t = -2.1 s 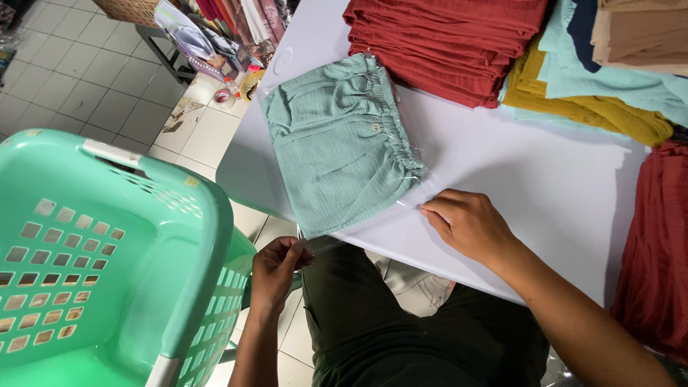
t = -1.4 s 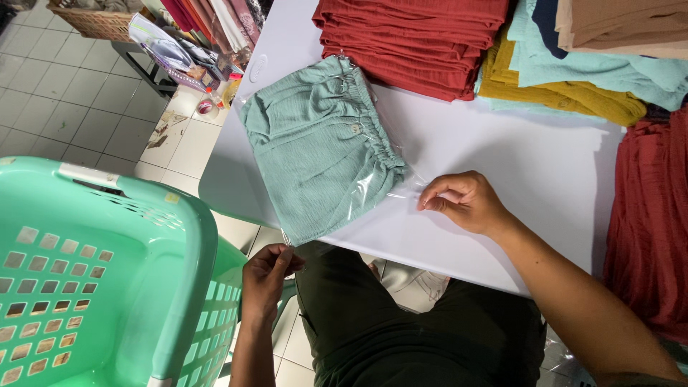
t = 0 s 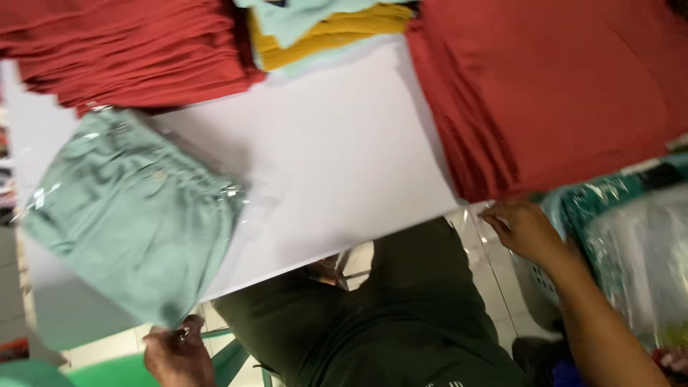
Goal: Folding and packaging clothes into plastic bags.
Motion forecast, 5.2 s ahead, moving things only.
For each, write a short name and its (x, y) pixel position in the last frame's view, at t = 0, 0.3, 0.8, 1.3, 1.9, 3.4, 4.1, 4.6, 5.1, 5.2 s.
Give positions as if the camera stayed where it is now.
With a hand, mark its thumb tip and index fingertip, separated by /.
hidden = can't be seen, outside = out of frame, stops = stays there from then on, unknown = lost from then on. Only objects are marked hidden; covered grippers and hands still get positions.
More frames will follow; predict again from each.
mint-green folded clothes in a clear plastic bag: (134, 213) (133, 215) (139, 222) (147, 214) (141, 215) (140, 214) (151, 208) (159, 207) (158, 208) (173, 210)
left hand: (161, 333)/(172, 323) (138, 342)/(156, 326) (177, 347)/(156, 340) (188, 341)/(190, 341) (176, 358)/(184, 350) (144, 349)/(155, 344) (139, 332)/(151, 328) (152, 316)/(161, 319) (162, 310)/(170, 310) (177, 309)/(183, 311)
right hand: (488, 226)/(482, 218) (521, 225)/(503, 203) (422, 216)/(385, 200) (269, 188)/(267, 191) (263, 188)/(266, 198) (254, 185)/(259, 187) (260, 174)/(266, 175) (254, 185)/(267, 166) (262, 183)/(242, 170) (276, 184)/(259, 168)

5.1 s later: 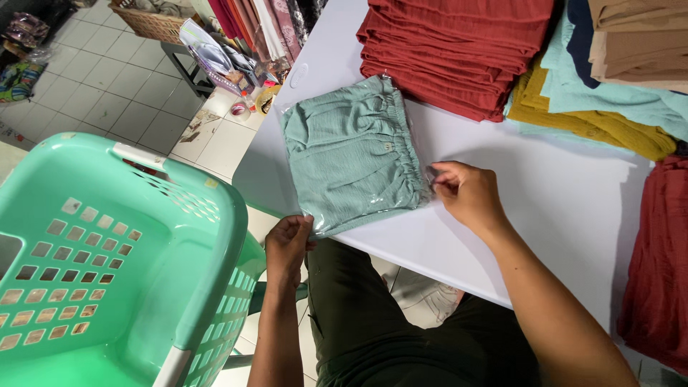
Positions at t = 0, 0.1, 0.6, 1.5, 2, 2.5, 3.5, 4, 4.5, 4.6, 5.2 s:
mint-green folded clothes in a clear plastic bag: (353, 156) (359, 165) (371, 180) (370, 174) (372, 177) (378, 173) (404, 182) (381, 204) (393, 209) (392, 212) (134, 235)
left hand: (309, 223)/(310, 227) (317, 230)/(317, 234) (301, 243)/(296, 223) (351, 145)/(345, 125) (308, 156)/(302, 152) (289, 219)/(300, 239) (347, 165)/(336, 191) (304, 219)/(284, 223) (328, 241)/(333, 253) (331, 235)/(325, 252) outside/(26, 304)
right hand: (441, 193)/(437, 173) (451, 201)/(447, 181) (468, 208)/(482, 197) (382, 145)/(388, 118) (381, 147)/(388, 115) (311, 188)/(323, 185) (451, 146)/(461, 164) (421, 143)/(432, 128) (428, 155)/(460, 162) (423, 157)/(456, 158) (181, 140)/(222, 148)

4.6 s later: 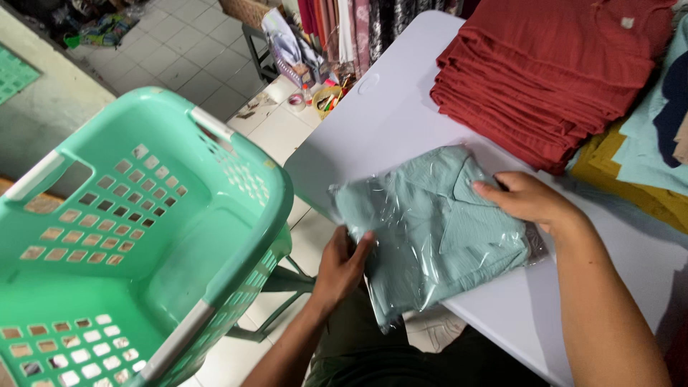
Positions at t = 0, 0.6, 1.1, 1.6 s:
mint-green folded clothes in a clear plastic bag: (432, 232) (206, 187) (153, 253) (176, 268)
left hand: (369, 237)/(357, 251) (89, 215)/(107, 221) (118, 280)/(105, 294) (152, 299)/(130, 305)
right hand: (476, 188)/(511, 198) (266, 115)/(300, 131) (172, 222)/(190, 212) (201, 250)/(208, 232)

